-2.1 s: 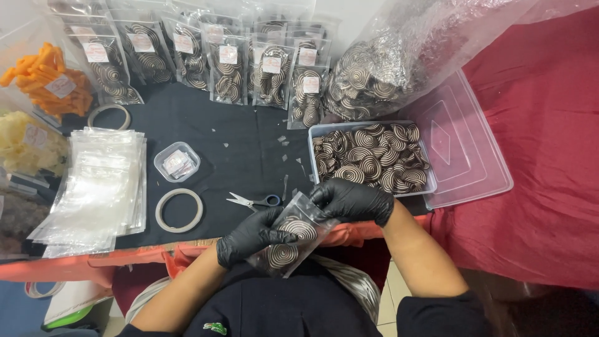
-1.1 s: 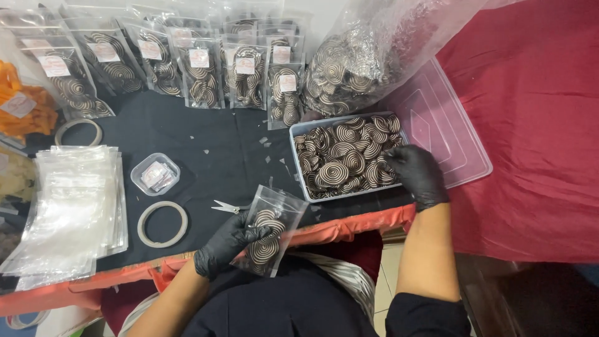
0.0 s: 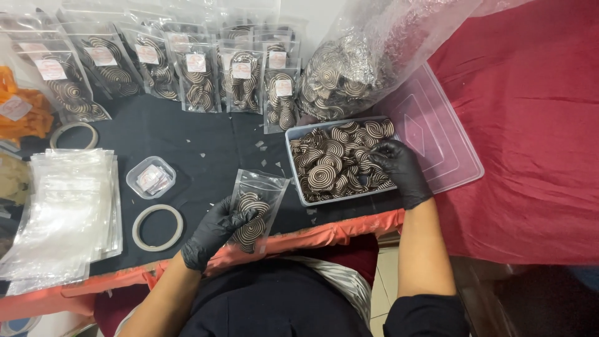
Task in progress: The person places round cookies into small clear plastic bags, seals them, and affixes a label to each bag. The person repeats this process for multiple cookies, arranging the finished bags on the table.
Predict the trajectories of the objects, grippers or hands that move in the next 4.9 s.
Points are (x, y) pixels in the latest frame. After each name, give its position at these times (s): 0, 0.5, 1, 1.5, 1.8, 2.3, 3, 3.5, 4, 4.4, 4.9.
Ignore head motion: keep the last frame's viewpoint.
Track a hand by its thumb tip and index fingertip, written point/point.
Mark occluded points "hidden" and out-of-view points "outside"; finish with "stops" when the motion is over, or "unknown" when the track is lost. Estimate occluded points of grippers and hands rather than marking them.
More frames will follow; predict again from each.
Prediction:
clear zip bag of spiral cookies: (254, 212) (251, 212) (254, 211) (262, 217) (265, 226) (263, 245) (257, 244) (259, 240) (256, 229) (247, 196) (235, 182)
round spiral cookie: hidden hidden hidden (322, 169) (294, 196) (274, 224) (269, 222) (270, 222) (268, 212) (257, 179) (242, 165)
left hand: (257, 214)/(254, 206) (257, 213)/(255, 204) (258, 213)/(256, 203) (266, 219)/(264, 208) (263, 218)/(266, 215) (280, 239)/(277, 231) (275, 226)/(278, 221) (275, 222)/(272, 213) (268, 199)/(266, 197) (254, 170)/(250, 164) (224, 161)/(219, 154)
right hand: (369, 155)/(371, 147) (383, 144)/(387, 134) (356, 155)/(357, 146) (330, 162)/(334, 148) (294, 190)/(290, 181) (268, 209)/(267, 203) (270, 209)/(269, 211) (278, 216)/(279, 204) (269, 205)/(267, 194) (258, 171)/(256, 160) (255, 154)/(249, 145)

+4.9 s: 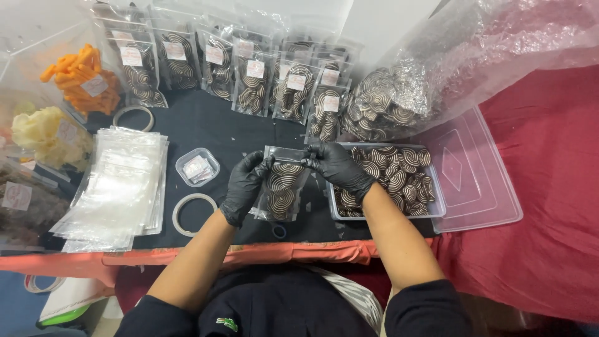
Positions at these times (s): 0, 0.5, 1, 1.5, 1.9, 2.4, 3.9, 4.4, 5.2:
clear zip bag of spiral cookies: (283, 183) (278, 183) (274, 189) (281, 169) stops
roll of clear tape: (195, 215) (195, 215) (195, 215) (195, 215) (195, 215) (195, 215) (209, 199) (200, 202) hidden
left hand: (270, 162)/(265, 154) (280, 156)/(272, 151) (276, 158)/(274, 153) (288, 230)/(290, 203) (293, 227)/(295, 202) (286, 230)/(288, 205) (209, 221)/(206, 209) (213, 201)/(212, 186) (230, 189)/(223, 183)
right hand: (303, 161)/(299, 151) (292, 160)/(289, 152) (279, 159)/(281, 157) (295, 143)/(293, 134) (235, 158)/(235, 151) (198, 171)/(198, 159) (232, 177)/(233, 175) (237, 185)/(237, 180) (258, 178)/(260, 177)

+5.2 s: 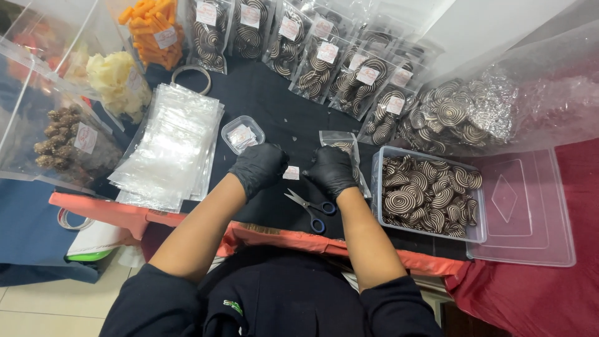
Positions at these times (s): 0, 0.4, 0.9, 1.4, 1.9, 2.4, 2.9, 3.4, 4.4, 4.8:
small white label: (291, 172) (291, 172) (290, 171) (296, 170) (295, 171) (290, 168) (294, 170) (289, 185) (333, 173) (348, 153)
blue-handled scissors: (310, 207) (303, 200) (296, 193) (308, 204) (293, 187) (293, 193) (303, 195) (302, 219) (307, 212) (307, 212)
left hand: (282, 172)/(276, 165) (288, 172)/(278, 164) (270, 165)/(266, 157) (283, 166)/(275, 162) (280, 170)/(269, 163) (276, 188)/(264, 185) (263, 208)/(261, 198) (290, 189)/(286, 189) (327, 179)/(322, 171) (335, 164)/(324, 153)
right hand: (311, 167)/(312, 166) (274, 194)/(280, 172) (298, 197)/(300, 167) (295, 222)/(296, 201) (290, 177)/(277, 184) (287, 193)/(284, 204) (296, 202)/(291, 201) (304, 232)/(300, 223) (343, 174)/(344, 169) (358, 159)/(358, 157)

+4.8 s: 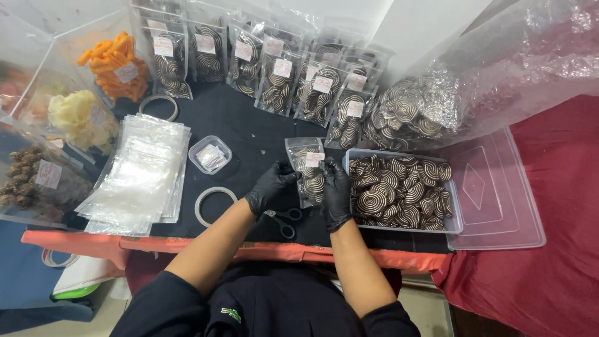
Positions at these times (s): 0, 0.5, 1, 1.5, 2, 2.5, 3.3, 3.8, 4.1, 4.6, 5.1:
clear zip bag of spiral cookies: (310, 171) (295, 175) (295, 178) (292, 180) (294, 181) (290, 188) (286, 144) (211, 63) (206, 56) (210, 63) (210, 63)
small white label: (314, 160) (304, 163) (297, 167) (293, 170) (293, 171) (288, 172) (288, 139) (209, 60) (202, 48) (206, 51) (206, 51)
left hand: (303, 172)/(294, 163) (295, 179)/(284, 159) (295, 178)/(288, 159) (287, 163)/(288, 158) (287, 165)/(290, 160) (285, 166)/(293, 167) (241, 185)/(238, 162) unknown
right hand: (323, 164)/(323, 163) (307, 164)/(308, 164) (302, 165)/(302, 168) (301, 167)/(314, 160) (299, 163)/(310, 159) (304, 164)/(308, 164) (296, 115)/(295, 104) (214, 34)/(205, 31) (206, 23)/(203, 12) (242, 111)/(248, 86) (363, 198)/(362, 194)

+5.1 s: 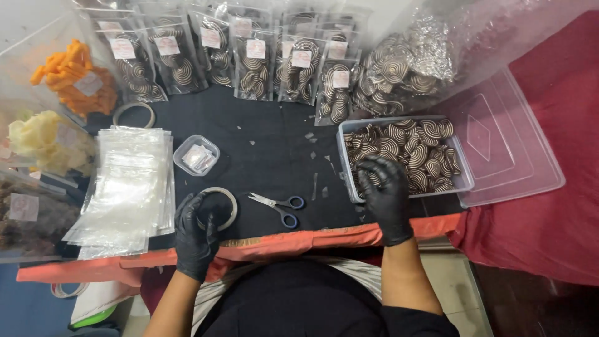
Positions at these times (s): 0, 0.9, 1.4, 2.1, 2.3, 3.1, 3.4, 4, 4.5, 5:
small clear zip bag: hidden hidden (136, 182) (145, 178) (219, 175) (287, 184) (287, 187) (290, 191) stops
left hand: (212, 215)/(201, 199) (217, 215)/(206, 198) (161, 196)/(95, 179) (170, 195)/(109, 164) (228, 209)/(197, 164) (297, 218)/(286, 199) (291, 218)/(285, 204) (287, 215)/(285, 205) (283, 213)/(283, 206) (291, 216)/(287, 207)
right hand: (361, 171)/(359, 167) (284, 199)/(284, 196) (287, 195)/(282, 193) (289, 196)/(285, 189) (301, 179)/(297, 166) (303, 219)/(301, 198) (298, 221)/(299, 209) (300, 231)/(303, 210) (295, 233)/(302, 216) (299, 227)/(304, 214)

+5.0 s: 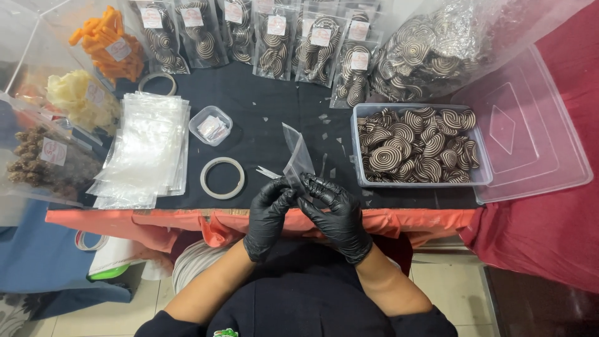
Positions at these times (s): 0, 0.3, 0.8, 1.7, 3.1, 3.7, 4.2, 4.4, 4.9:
small clear zip bag: (297, 162) (297, 159) (298, 161) (307, 156) (310, 171) (301, 167) (309, 173) (310, 177) (301, 173)
round spiral cookie: hidden hidden hidden hidden hidden (381, 130) (339, 181) (313, 183) hidden
left hand: (292, 189)/(290, 180) (292, 188)/(290, 180) (292, 190)/(291, 184) (324, 195)/(305, 140) (308, 196)/(315, 151) (299, 193)/(300, 146) (312, 199)/(314, 152) (321, 196)/(319, 153) (313, 199)/(303, 151)
right hand: (297, 194)/(302, 180) (299, 190)/(302, 179) (298, 192)/(301, 180) (331, 174)/(333, 174) (352, 191)/(351, 175) (389, 138)/(392, 132) (351, 177)/(355, 168) (337, 180)/(338, 169) (390, 135)/(385, 129)

